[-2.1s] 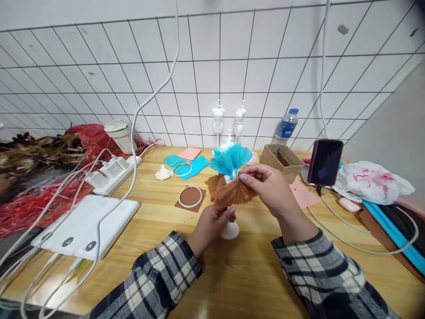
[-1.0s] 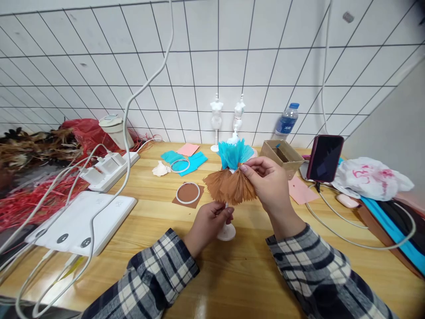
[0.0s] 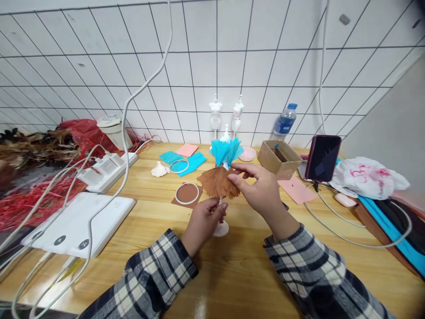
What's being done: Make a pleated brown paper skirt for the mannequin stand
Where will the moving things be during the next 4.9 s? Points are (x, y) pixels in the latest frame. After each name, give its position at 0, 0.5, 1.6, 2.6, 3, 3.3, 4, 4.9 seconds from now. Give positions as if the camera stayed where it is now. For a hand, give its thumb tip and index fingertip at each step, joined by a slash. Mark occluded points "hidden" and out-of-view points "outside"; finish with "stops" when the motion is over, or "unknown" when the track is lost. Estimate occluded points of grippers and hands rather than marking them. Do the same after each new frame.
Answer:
mannequin stand with blue and brown paper dress: (224, 173) (226, 170) (221, 169) (223, 171) (233, 174) (236, 176) (231, 178) (239, 179)
left hand: (228, 204)/(224, 218) (230, 206)/(226, 218) (218, 200)/(218, 208) (218, 201)/(219, 206) (225, 202)/(224, 214) (225, 203)/(224, 213) (217, 203)/(218, 206) (239, 215)/(231, 214)
right hand: (231, 174)/(230, 168) (242, 168)/(241, 157) (227, 210)/(212, 204) (230, 223)/(218, 216) (244, 203)/(247, 186) (253, 200)/(246, 191) (250, 209)/(250, 203) (255, 196)/(243, 186)

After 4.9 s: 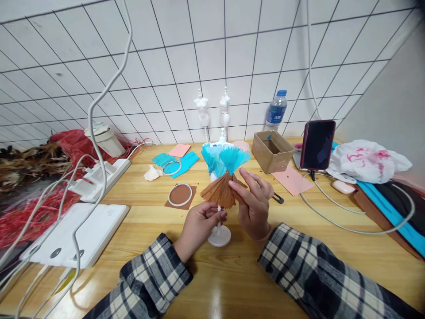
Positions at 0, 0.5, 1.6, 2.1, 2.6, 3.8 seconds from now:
mannequin stand with blue and brown paper dress: (222, 179) (212, 176) (215, 153) stops
white plastic ring: (180, 195) (180, 195) (180, 195) (184, 190) (179, 190) (161, 183)
left hand: (229, 214)/(222, 214) (218, 205)/(219, 209) (217, 175)/(223, 167) (192, 194)/(190, 194) (180, 198)/(179, 202) (169, 191)/(170, 191)
right hand: (244, 194)/(229, 185) (225, 219)/(208, 214) (217, 223)/(210, 224) (232, 206)/(224, 207) (232, 204)/(225, 204) (241, 201)/(235, 194)

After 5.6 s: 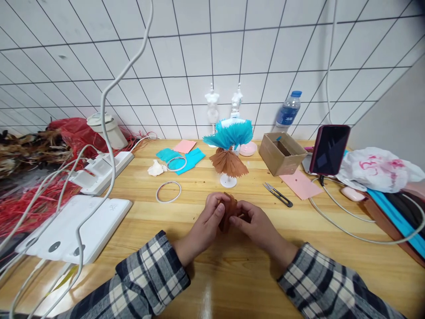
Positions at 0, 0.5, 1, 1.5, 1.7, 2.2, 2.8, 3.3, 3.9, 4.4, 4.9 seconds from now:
folded brown paper sheet: (228, 213) (230, 204) (239, 212) (234, 224) (231, 243) (226, 234) (223, 222) stops
black thread snips: (279, 195) (279, 195) (279, 195) (279, 195) (279, 195) (273, 189) (249, 215) (245, 219) (242, 215) (239, 216) (239, 220)
right hand: (229, 219)/(231, 218) (241, 204)/(240, 205) (254, 202)/(245, 194) (254, 198)/(250, 200) (249, 197)/(247, 199) (275, 190)/(278, 193) (247, 207)/(250, 228) (246, 214)/(250, 231) (242, 213)/(249, 228) (240, 214)/(245, 229) (237, 213)/(245, 224)

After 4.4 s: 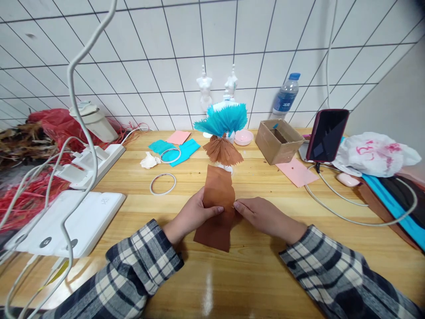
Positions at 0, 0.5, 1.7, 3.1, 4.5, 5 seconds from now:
folded brown paper sheet: (216, 209) (216, 209) (216, 209) (217, 212) (222, 216) (221, 215)
right hand: (235, 204)/(240, 218) (232, 202)/(240, 213) (234, 201)/(243, 212) (228, 206)/(235, 211) (228, 200)/(239, 210) (230, 198)/(235, 206)

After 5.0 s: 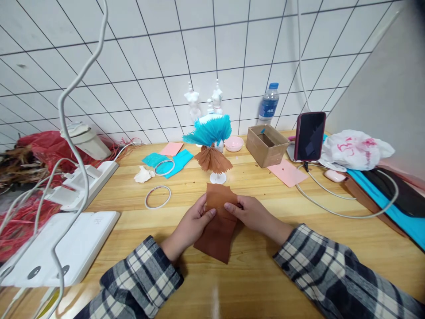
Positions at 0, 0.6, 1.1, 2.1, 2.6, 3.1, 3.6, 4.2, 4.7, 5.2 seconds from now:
folded brown paper sheet: (218, 223) (220, 224) (218, 226) (219, 231) (219, 232) (217, 238) (216, 238) (219, 238) (210, 239) (189, 216)
small brown paper piece: hidden hidden hidden hidden hidden hidden (214, 191) (213, 191) (226, 188) (220, 199)
black thread snips: hidden hidden hidden hidden hidden hidden (231, 207) (252, 177) (237, 199) (235, 208)
left hand: (219, 210)/(221, 194) (222, 214)/(222, 199) (222, 213)/(222, 193) (224, 216)/(224, 204) (224, 215)/(224, 204) (222, 214)/(224, 200) (173, 230)/(167, 207) (214, 222)/(220, 208) (214, 231)/(212, 222) (190, 208)/(181, 204)
right hand: (225, 205)/(231, 213) (221, 210)/(221, 209) (222, 209)/(225, 212) (218, 212)/(221, 213) (217, 211)/(218, 210) (228, 202)/(238, 209) (229, 205)/(237, 211) (252, 174)/(250, 185) (234, 202)/(231, 201) (229, 209)/(235, 215)

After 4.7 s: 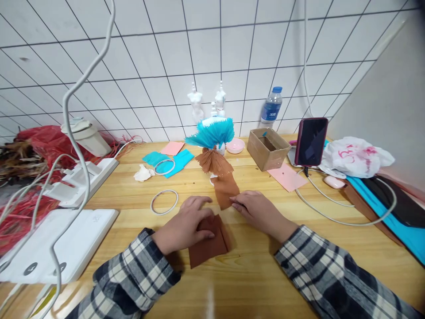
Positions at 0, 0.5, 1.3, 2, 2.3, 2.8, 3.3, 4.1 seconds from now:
folded brown paper sheet: (209, 240) (188, 217) (175, 208) stops
small brown paper piece: (226, 190) (219, 201) (221, 201) (219, 201) (220, 200) (222, 200) (228, 198) (219, 201)
black thread snips: (236, 202) (234, 211) (245, 194) (257, 195) stops
left hand: (213, 233)/(211, 224) (189, 208)/(180, 204) (223, 225)/(224, 226) (219, 223)/(222, 223) (223, 227)/(220, 220) (217, 214)/(215, 218) (222, 219)/(225, 217) (217, 217)/(216, 220)
right hand: (233, 204)/(231, 203) (228, 211)/(234, 218) (241, 199)/(241, 194) (230, 218)/(231, 222) (229, 225)/(229, 217) (230, 214)/(229, 218) (230, 212)/(229, 215) (231, 216)/(228, 214)

